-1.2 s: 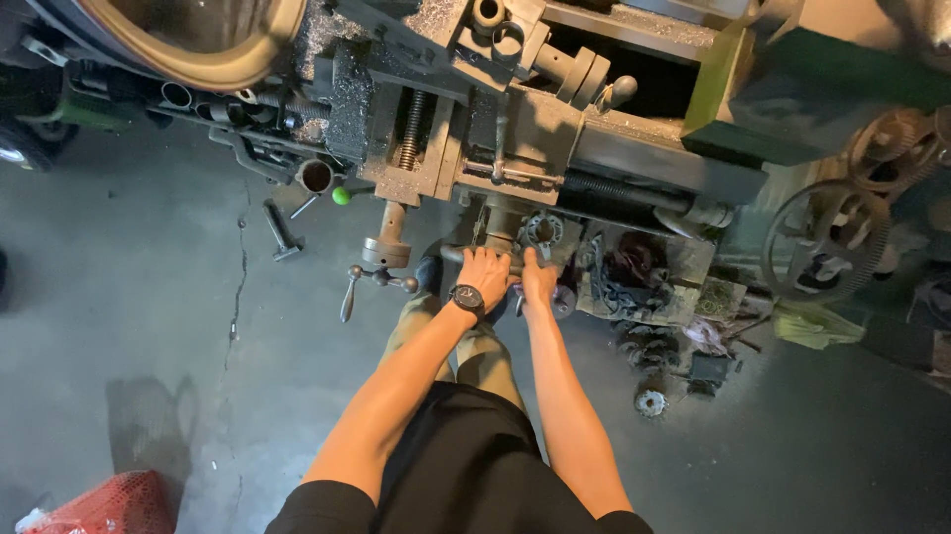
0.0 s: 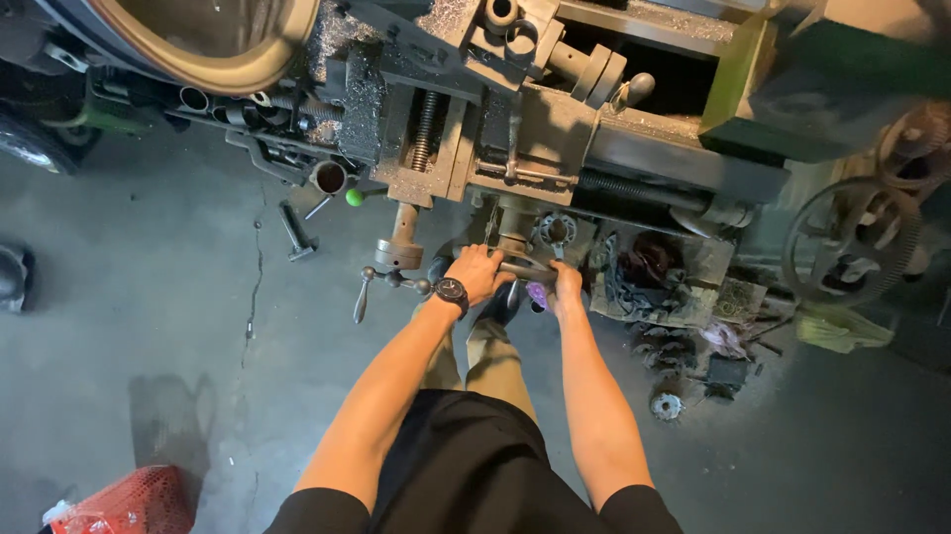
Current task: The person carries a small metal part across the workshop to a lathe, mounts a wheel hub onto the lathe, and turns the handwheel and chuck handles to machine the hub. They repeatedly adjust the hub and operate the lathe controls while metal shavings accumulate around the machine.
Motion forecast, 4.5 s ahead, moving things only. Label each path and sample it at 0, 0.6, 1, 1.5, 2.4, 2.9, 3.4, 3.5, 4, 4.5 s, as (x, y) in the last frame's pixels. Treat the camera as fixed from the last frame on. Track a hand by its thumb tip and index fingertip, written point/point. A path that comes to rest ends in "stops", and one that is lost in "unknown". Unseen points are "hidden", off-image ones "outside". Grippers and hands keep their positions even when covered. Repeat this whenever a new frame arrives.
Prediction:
left hand: (513, 276)/(496, 259) (527, 275)/(509, 258) (525, 271)/(516, 259) (532, 283)/(528, 261) (433, 287)/(380, 267) (498, 279)/(485, 281) (502, 251)/(491, 263) (497, 251)/(486, 265) (488, 251)/(491, 264) (506, 257)/(507, 265)
right hand: (554, 258)/(551, 260) (548, 250)/(549, 260) (541, 257)/(544, 255) (547, 260)/(549, 259) (542, 277)/(544, 266) (528, 275)/(534, 272) (510, 275)/(525, 274) (507, 274)/(524, 274) (495, 274)/(517, 266) (498, 268)/(514, 260)

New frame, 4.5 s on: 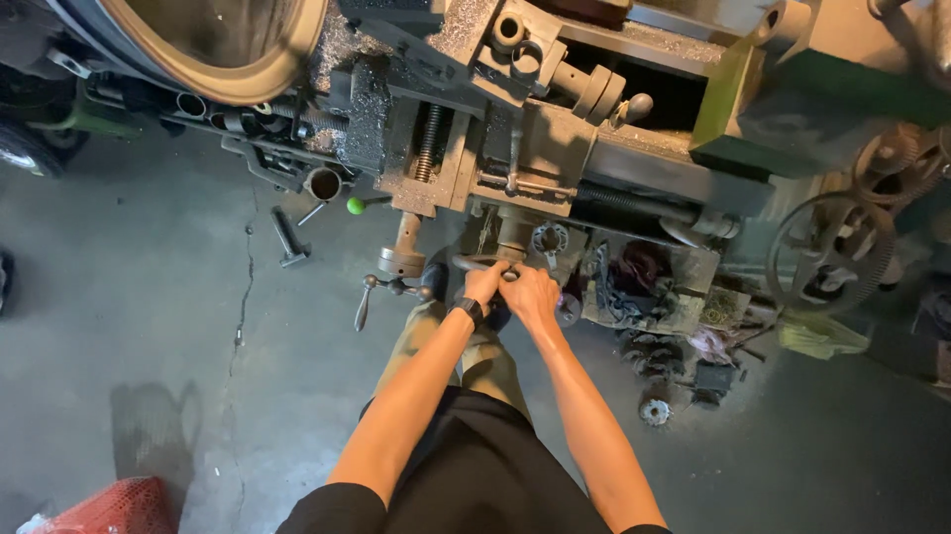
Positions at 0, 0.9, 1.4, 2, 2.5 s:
left hand: (504, 262)/(504, 270) (483, 255)/(484, 262) (475, 294)/(453, 275) (436, 297)/(380, 267) (489, 292)/(467, 281)
right hand: (497, 273)/(513, 265) (490, 277)/(518, 258) (543, 272)/(546, 266) (554, 267)/(541, 271) (532, 286)/(538, 267)

